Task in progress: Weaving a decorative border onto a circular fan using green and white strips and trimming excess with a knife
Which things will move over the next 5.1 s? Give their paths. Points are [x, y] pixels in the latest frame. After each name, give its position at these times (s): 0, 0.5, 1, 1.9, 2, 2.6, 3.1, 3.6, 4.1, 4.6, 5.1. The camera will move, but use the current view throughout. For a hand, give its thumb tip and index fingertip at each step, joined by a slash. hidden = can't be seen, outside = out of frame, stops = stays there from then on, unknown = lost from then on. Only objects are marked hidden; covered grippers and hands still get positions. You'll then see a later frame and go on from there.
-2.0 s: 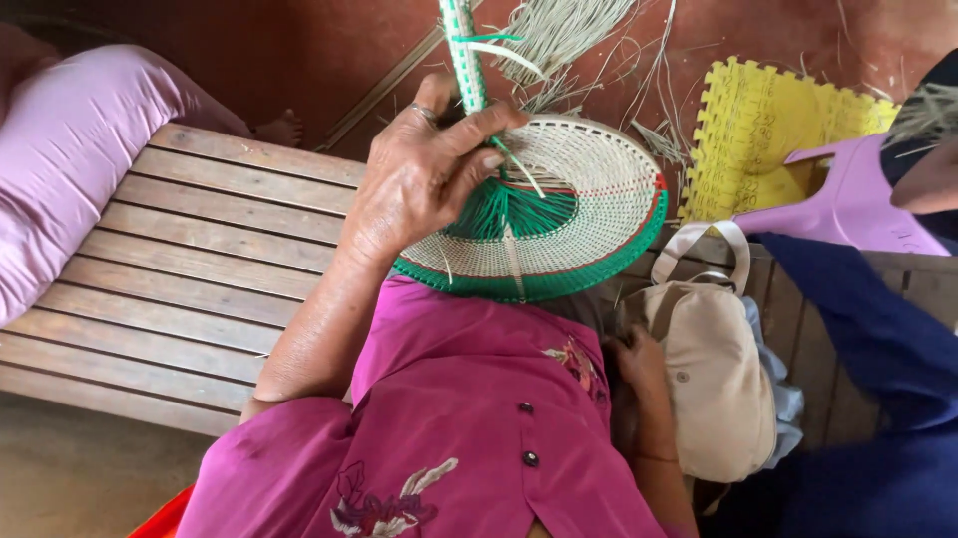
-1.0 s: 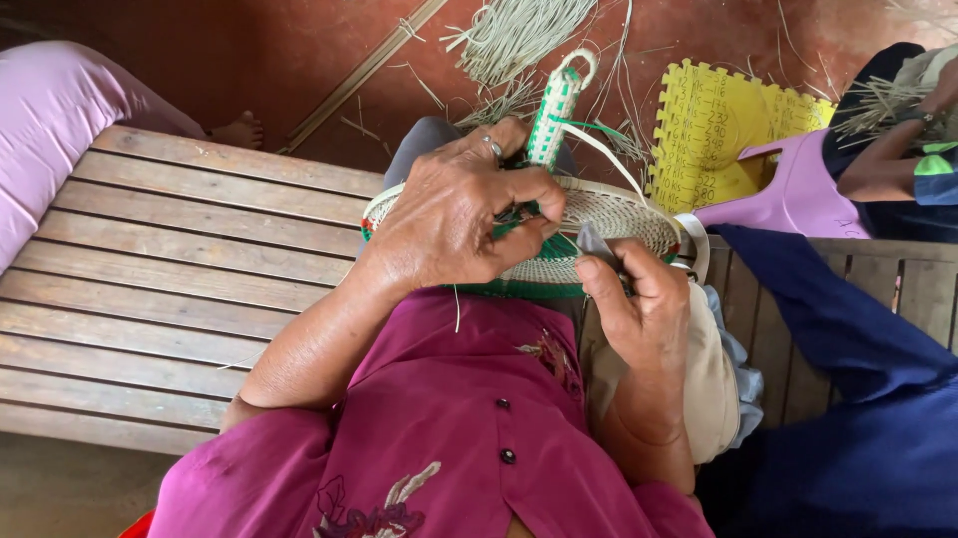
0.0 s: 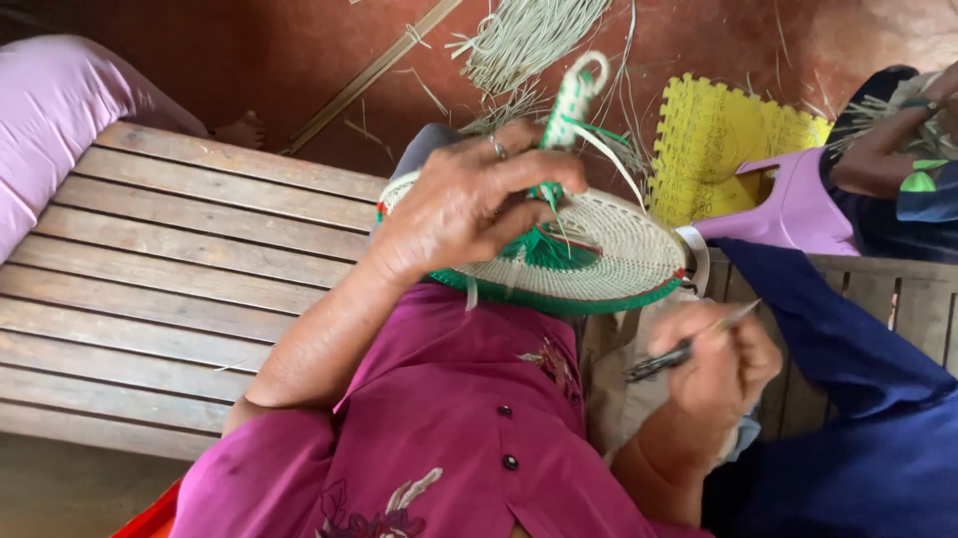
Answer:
round woven green and white fan: [554, 239] [535, 216] [559, 244] [569, 282] [570, 282] [563, 281] [567, 278] [569, 278] [572, 274] stops
left hand: [547, 203]/[569, 171] [543, 163]/[529, 88] [542, 180]/[544, 107] [553, 211]/[580, 158] [555, 211]/[582, 160] [578, 214]/[600, 182] [578, 212]/[601, 177] [577, 208]/[602, 180] [586, 210]/[609, 167] [586, 208]/[616, 174] [591, 209]/[619, 174]
right hand: [699, 327]/[671, 332] [664, 310]/[662, 313] [826, 284]/[801, 286] [607, 217]/[592, 202] [608, 221]/[590, 205] [622, 233]/[603, 223] [639, 232]/[598, 210] [635, 226]/[593, 208] [653, 260]/[611, 212] [621, 220]/[612, 218] [638, 236]/[614, 214]

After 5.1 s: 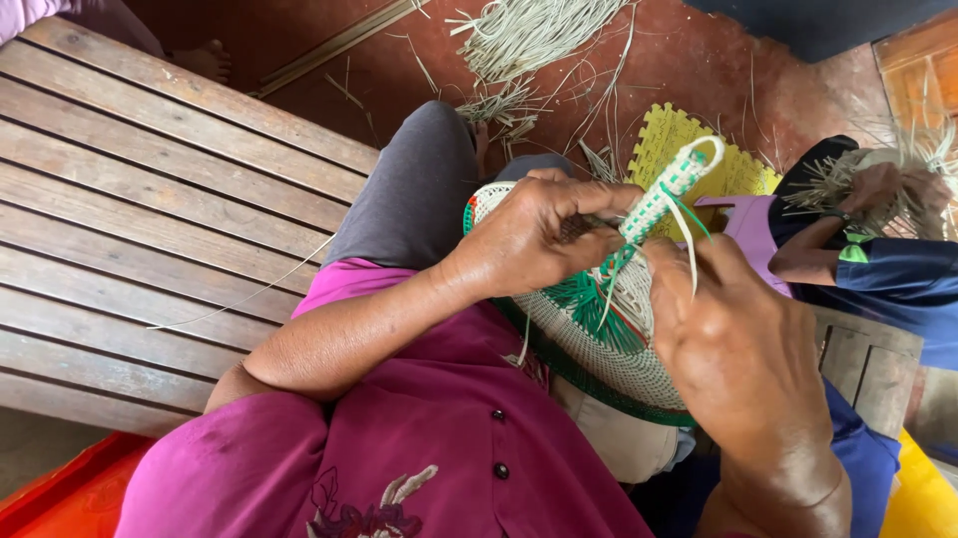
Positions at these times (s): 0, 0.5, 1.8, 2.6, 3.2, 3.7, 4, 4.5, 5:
round woven green and white fan: [599, 299] [605, 299] [604, 310] [604, 313] [603, 313] stops
left hand: [623, 234]/[660, 205] [626, 239]/[662, 213] [618, 245]/[651, 239] [621, 258]/[659, 237] [621, 259]/[654, 241] [616, 261]/[652, 246] stops
right hand: [665, 268]/[644, 243] [659, 255]/[649, 245] [657, 262]/[646, 250] [662, 273]/[643, 258] [659, 276]/[646, 259] [655, 274]/[642, 265] [639, 272]/[639, 266] [654, 271]/[639, 268] [646, 277]/[641, 278]

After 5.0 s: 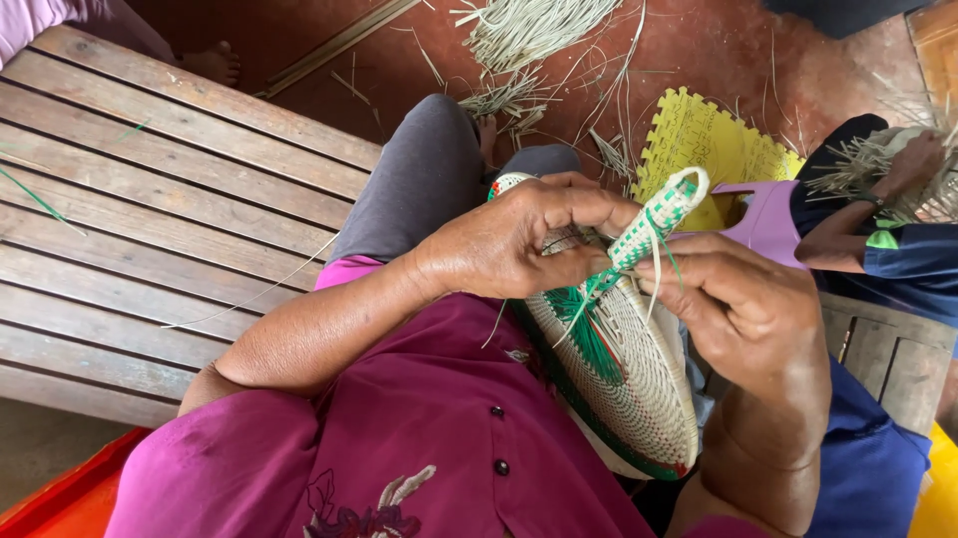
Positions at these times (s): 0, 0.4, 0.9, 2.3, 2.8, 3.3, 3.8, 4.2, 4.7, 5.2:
round woven green and white fan: [599, 317] [600, 318] [596, 313] [601, 316] [606, 316] [604, 318] [611, 320] [606, 322] [603, 321] [606, 335]
left hand: [613, 261]/[652, 236] [611, 261]/[656, 226] [600, 246]/[650, 214] [610, 250]/[650, 240] [591, 245]/[636, 252] [609, 258]/[649, 244] [561, 274]/[587, 265] [574, 288]/[611, 287] [585, 286]/[609, 273] [599, 296]/[588, 297]
right hand: [649, 272]/[643, 274] [658, 277]/[642, 273] [648, 266]/[642, 262] [658, 262]/[641, 257] [659, 262]/[643, 260] [659, 272]/[640, 268] [664, 266]/[654, 256] [652, 266]/[653, 251] [648, 265]/[646, 252] [628, 323]/[613, 290]

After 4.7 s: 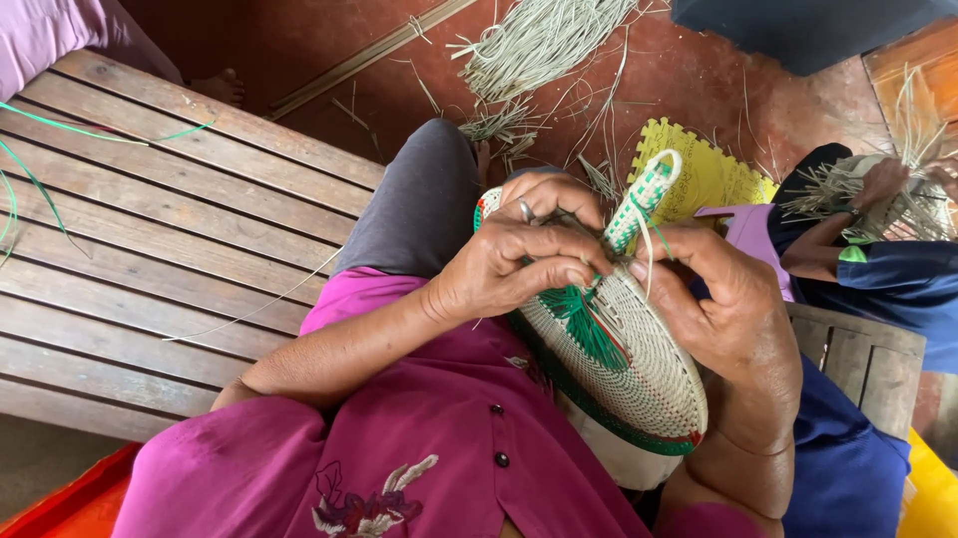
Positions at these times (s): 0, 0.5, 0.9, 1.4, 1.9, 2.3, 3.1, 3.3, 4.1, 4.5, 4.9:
left hand: [589, 278]/[608, 268] [601, 286]/[590, 289] [603, 291]/[607, 270] [600, 292]/[590, 282] [569, 267]/[561, 263] [568, 268]/[555, 264] [574, 271]/[557, 266] [574, 273]/[561, 268] [575, 269]/[553, 270] [588, 274]/[584, 263] [601, 242]/[628, 199]
right hand: [642, 264]/[640, 252] [627, 312]/[612, 283] [625, 277]/[626, 266] [622, 278]/[629, 273] [622, 270]/[619, 259] [615, 275]/[618, 262] [616, 278]/[619, 266] [614, 277]/[619, 267] [617, 276]/[618, 264] [600, 285]/[620, 263] [613, 259]/[631, 264]

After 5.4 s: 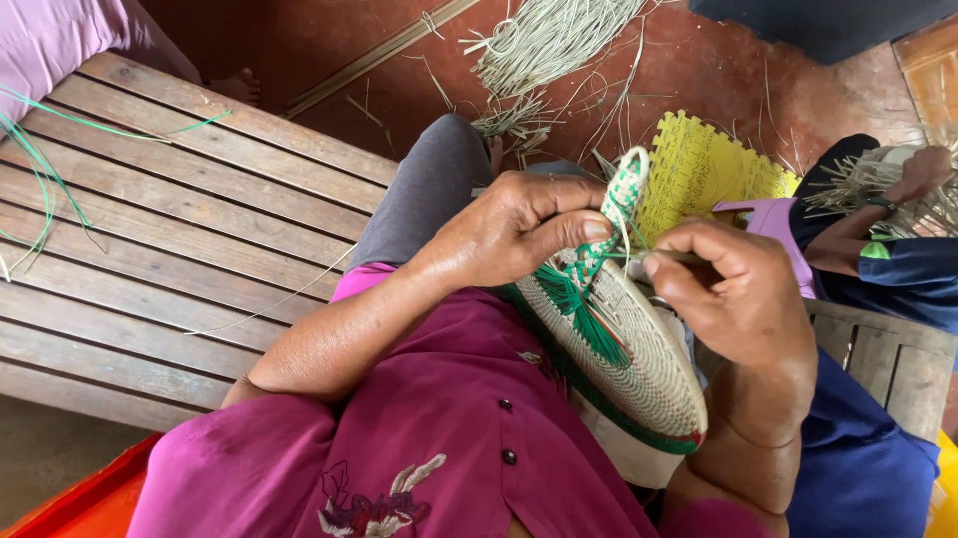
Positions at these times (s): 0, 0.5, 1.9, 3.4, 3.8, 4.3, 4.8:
round woven green and white fan: [599, 306] [601, 313] [558, 245] [509, 274] [512, 278] [508, 277] [505, 273]
left hand: [606, 229]/[611, 233] [596, 268]/[619, 229] [650, 140]/[700, 125] [605, 208]/[618, 195] [600, 202]/[608, 200] [600, 191]/[615, 194] [595, 188]/[608, 195]
right hand: [651, 259]/[656, 268] [614, 261]/[634, 258] [643, 175]/[659, 192] [675, 261]/[657, 241] [637, 253]/[644, 246] [625, 238]/[625, 226] [625, 239]/[618, 224]

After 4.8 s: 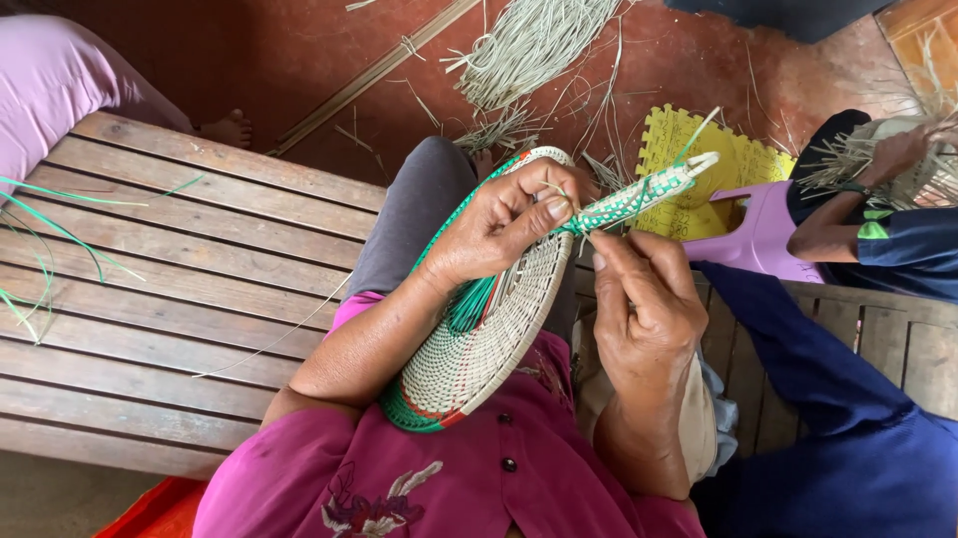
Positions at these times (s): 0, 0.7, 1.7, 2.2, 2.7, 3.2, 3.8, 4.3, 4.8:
left hand: [568, 200]/[583, 205] [568, 201]/[578, 197] [573, 201]/[580, 199] [574, 208]/[580, 208] [566, 201]/[575, 200] [546, 210]/[566, 207] [567, 250]/[569, 231] [564, 227]/[572, 214] [551, 209]/[554, 209]
right hand: [604, 247]/[595, 233] [593, 234]/[589, 221] [587, 237]/[586, 228] [589, 238]/[590, 236] [584, 227]/[583, 228] [578, 228]/[585, 227] [582, 249]/[580, 231] [572, 233]/[580, 228] [558, 235]/[577, 230]

